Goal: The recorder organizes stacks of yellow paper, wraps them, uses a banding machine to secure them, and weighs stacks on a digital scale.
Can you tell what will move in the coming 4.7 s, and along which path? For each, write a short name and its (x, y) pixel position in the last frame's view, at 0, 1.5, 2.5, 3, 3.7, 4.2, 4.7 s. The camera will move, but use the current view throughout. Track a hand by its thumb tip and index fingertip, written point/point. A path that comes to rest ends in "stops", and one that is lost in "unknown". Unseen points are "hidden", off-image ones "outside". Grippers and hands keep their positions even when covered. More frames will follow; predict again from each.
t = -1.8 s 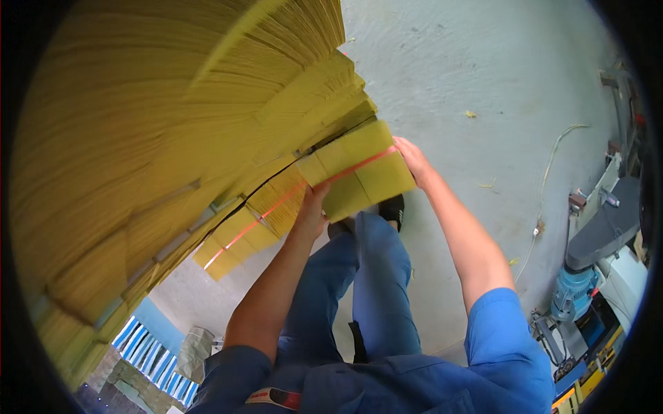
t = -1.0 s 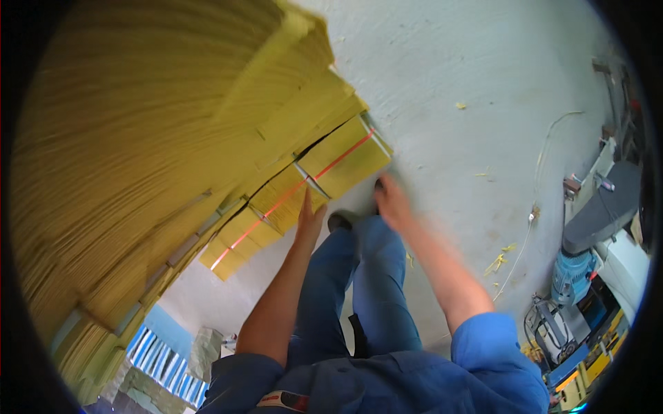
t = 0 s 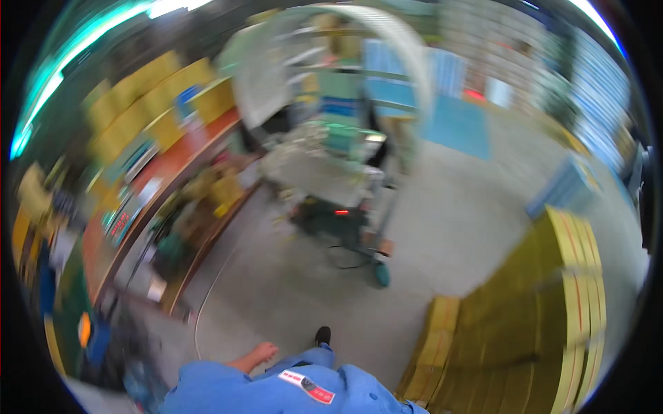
left hand: (276, 350)/(275, 353) (146, 194)/(147, 198) (142, 191)/(145, 195) (143, 199)/(142, 198) (141, 193)/(141, 195) (141, 195)/(142, 196) (143, 199)/(143, 200)
right hand: (377, 379)/(376, 372) (160, 185)/(159, 185) (150, 188)/(146, 189) (150, 187)/(145, 187) (148, 190)/(145, 191) stops

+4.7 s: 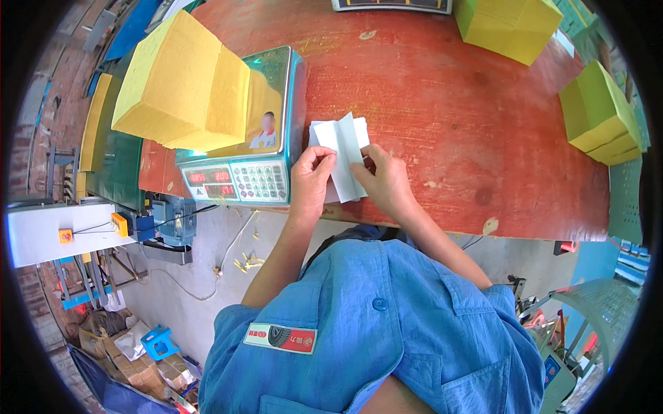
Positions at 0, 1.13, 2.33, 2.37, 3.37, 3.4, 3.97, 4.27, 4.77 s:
yellow paper stack: (489, 21) (489, 21) (489, 21) (489, 21) (491, 166) (490, 180) (483, 170) (477, 222) (461, 369)
white paper sheet: (328, 150) outside outside outside (520, 157) (523, 175) (535, 141) (487, 202) (476, 351)
white paper sheet: (350, 155) (507, 141) (504, 151) (505, 152) (504, 263) (492, 269) (460, 237) (472, 296) (452, 408)
left hand: (332, 157)/(332, 153) outside outside outside (558, 130)/(536, 122) (561, 148)/(540, 139) (528, 151)/(526, 124) (492, 225)/(502, 197) (470, 351)/(472, 343)
right hand: (353, 165)/(362, 158) (525, 156)/(525, 150) (522, 160)/(523, 155) (523, 161)/(523, 156) (513, 257)/(503, 258) (503, 266)/(494, 266) (456, 260)/(459, 240) (472, 317)/(480, 300) outside/(453, 410)

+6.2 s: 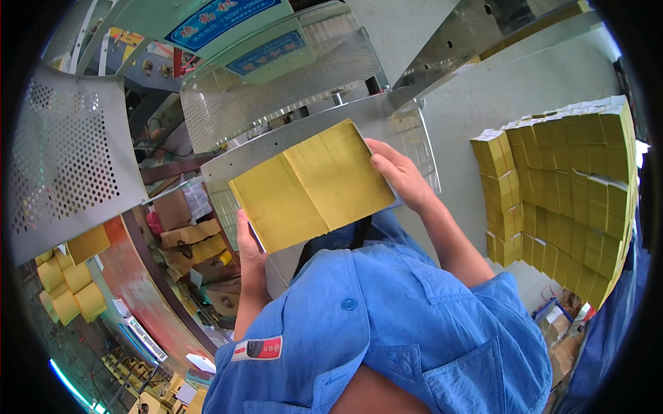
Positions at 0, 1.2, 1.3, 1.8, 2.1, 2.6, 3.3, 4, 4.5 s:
yellow paper stack: (313, 186) (320, 141) (326, 140) (330, 128) (315, 137) (337, 126) (331, 184) stops
left hand: (238, 212)/(258, 197) (288, 206)/(265, 174) (293, 201)/(269, 168) (300, 182)/(272, 152) (307, 183)/(289, 161) (304, 179)/(291, 164) (280, 193)/(283, 193) (245, 199)/(269, 193) (263, 203)/(280, 184)
right hand: (373, 158)/(363, 146) (383, 126)/(372, 111) (388, 124)/(379, 110) (323, 164)/(328, 71) (314, 156)/(300, 94) (424, 147)/(424, 116) (375, 150)/(380, 141) (389, 150)/(382, 145) (387, 155)/(373, 137)

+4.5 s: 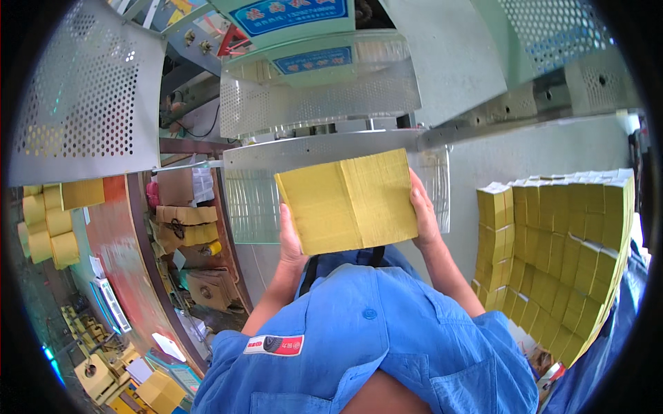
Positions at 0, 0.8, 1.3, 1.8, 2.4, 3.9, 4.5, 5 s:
yellow paper stack: (347, 202) (336, 128) (335, 123) (339, 117) (322, 123) (357, 128) (396, 64) (340, 121)
left hand: (281, 206)/(300, 190) (272, 126)/(290, 117) (275, 130)/(293, 120) (281, 124)/(295, 115) (273, 123)/(285, 115) (303, 119)/(320, 115) (371, 30)/(376, 39) (281, 120)/(290, 98)
right hand: (413, 188)/(402, 168) (402, 114)/(389, 104) (398, 113)/(382, 105) (403, 109)/(386, 99) (367, 116)/(365, 108) (411, 134)/(407, 123) (436, 95)/(434, 85) (399, 149)/(411, 129)

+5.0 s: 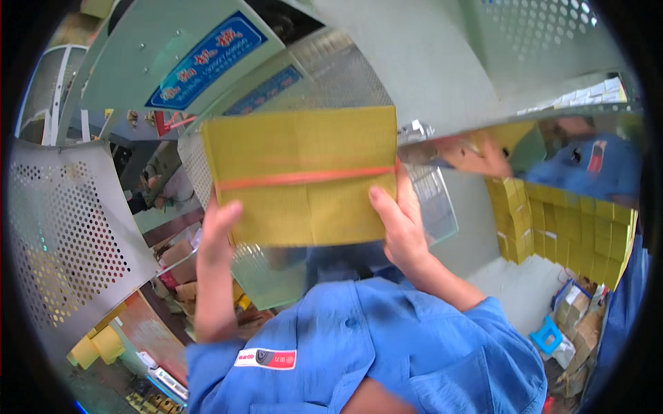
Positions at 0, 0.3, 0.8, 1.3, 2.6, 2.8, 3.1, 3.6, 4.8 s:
yellow paper stack: (304, 176) (315, 233) (314, 225) (438, 282) (508, 171) (505, 160) (503, 160) (503, 160) hidden
left hand: (241, 207)/(242, 167) (266, 267)/(257, 236) (244, 234)/(263, 217) (414, 284)/(411, 260) (514, 154)/(508, 149) (509, 147)/(504, 141) (496, 148)/(490, 131) (417, 247)/(407, 249) (389, 367)/(391, 362)
right hand: (378, 188)/(384, 152) (387, 235)/(386, 212) (367, 225)/(367, 201) (476, 289)/(470, 273) (522, 191)/(517, 185) (519, 180)/(513, 177) (510, 192)/(507, 191) (487, 249)/(481, 241) (374, 306)/(372, 301)

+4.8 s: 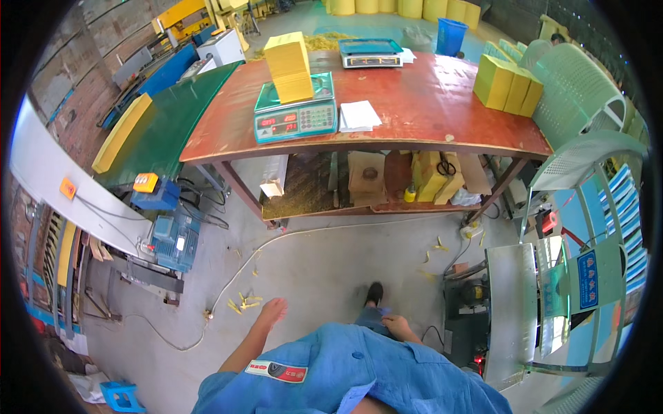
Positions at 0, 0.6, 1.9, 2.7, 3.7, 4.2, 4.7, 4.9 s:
left hand: (286, 302)/(287, 304) (364, 124)/(362, 124) (360, 113)/(359, 120) (360, 112)/(359, 118) (357, 118)/(356, 124) (359, 120)/(357, 125) (348, 124)/(349, 124) (348, 124)/(349, 124)
right hand: (382, 321)/(381, 319) (387, 160)/(384, 160) (373, 122)/(370, 119) (372, 123)/(367, 119) (374, 124)/(370, 122) (367, 121)/(368, 123) stops

